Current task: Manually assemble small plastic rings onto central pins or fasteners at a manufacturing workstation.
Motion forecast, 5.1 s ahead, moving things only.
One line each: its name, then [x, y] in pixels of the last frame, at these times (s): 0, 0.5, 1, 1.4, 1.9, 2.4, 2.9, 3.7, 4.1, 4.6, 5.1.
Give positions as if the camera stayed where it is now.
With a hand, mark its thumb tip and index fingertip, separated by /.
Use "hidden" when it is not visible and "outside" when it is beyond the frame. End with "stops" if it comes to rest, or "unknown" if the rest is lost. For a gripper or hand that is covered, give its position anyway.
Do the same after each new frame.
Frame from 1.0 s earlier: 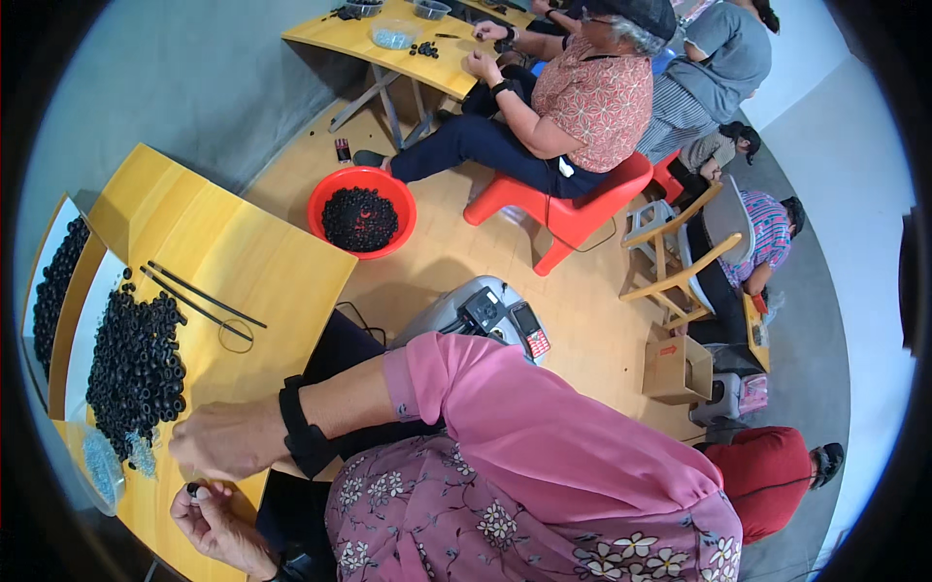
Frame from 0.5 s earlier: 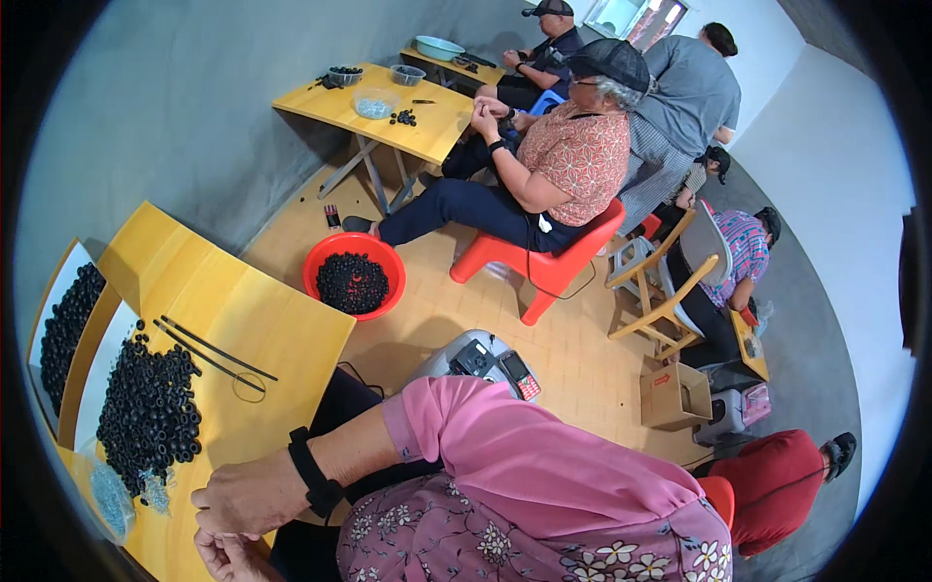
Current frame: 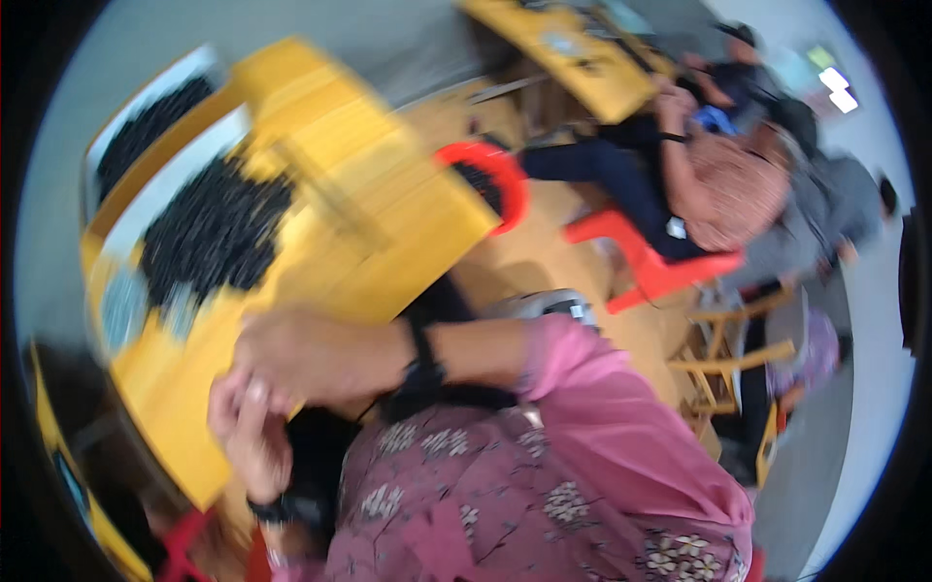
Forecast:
round black plastic cap: [254, 359] [270, 357] [273, 359] [267, 361] [277, 360] [274, 359] [273, 352] [282, 349] [286, 351] [277, 354] [280, 358]
small black plastic pin: hidden hidden hidden hidden [292, 220] [293, 235] [273, 334] [273, 346] [278, 352] hidden hidden
left hand: [254, 384]/[245, 371] [263, 368]/[261, 351] [276, 366]/[272, 349] [268, 364]/[265, 357] [279, 365]/[276, 359] [276, 364]/[272, 354] [275, 357]/[273, 347] [284, 355]/[281, 344] [287, 355]/[286, 343] [283, 355]/[280, 345] [269, 358]/[277, 349]
right hand: [270, 400]/[263, 383] [282, 348]/[269, 343] [294, 366]/[277, 358] [317, 235]/[306, 225] [301, 223]/[295, 215] [306, 229]/[305, 225] [286, 335]/[277, 329] [286, 337]/[275, 334] [298, 341]/[275, 344] [283, 343]/[276, 342] [284, 344]/[273, 347]

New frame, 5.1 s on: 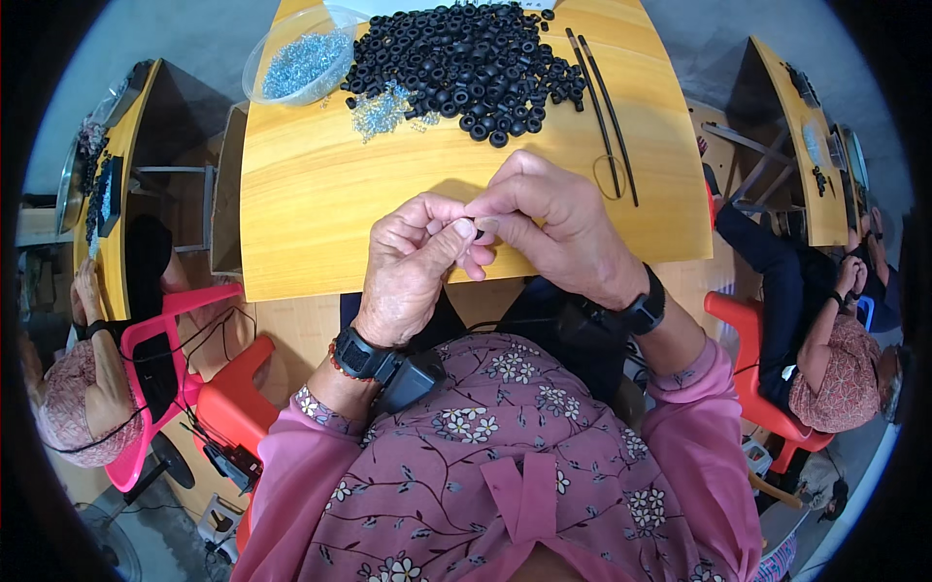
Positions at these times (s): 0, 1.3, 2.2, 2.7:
round black plastic cap: [475, 228] [478, 216] [461, 212] [219, 188]
small black plastic pin: hidden [484, 206] [465, 203] hidden
left hand: [462, 220]/[474, 216] [462, 213]/[476, 216] [444, 204]/[459, 212] [210, 199]/[220, 188]
right hand: [492, 218]/[478, 213] [481, 240]/[504, 223] [462, 247]/[479, 225] [551, 141]/[549, 122]

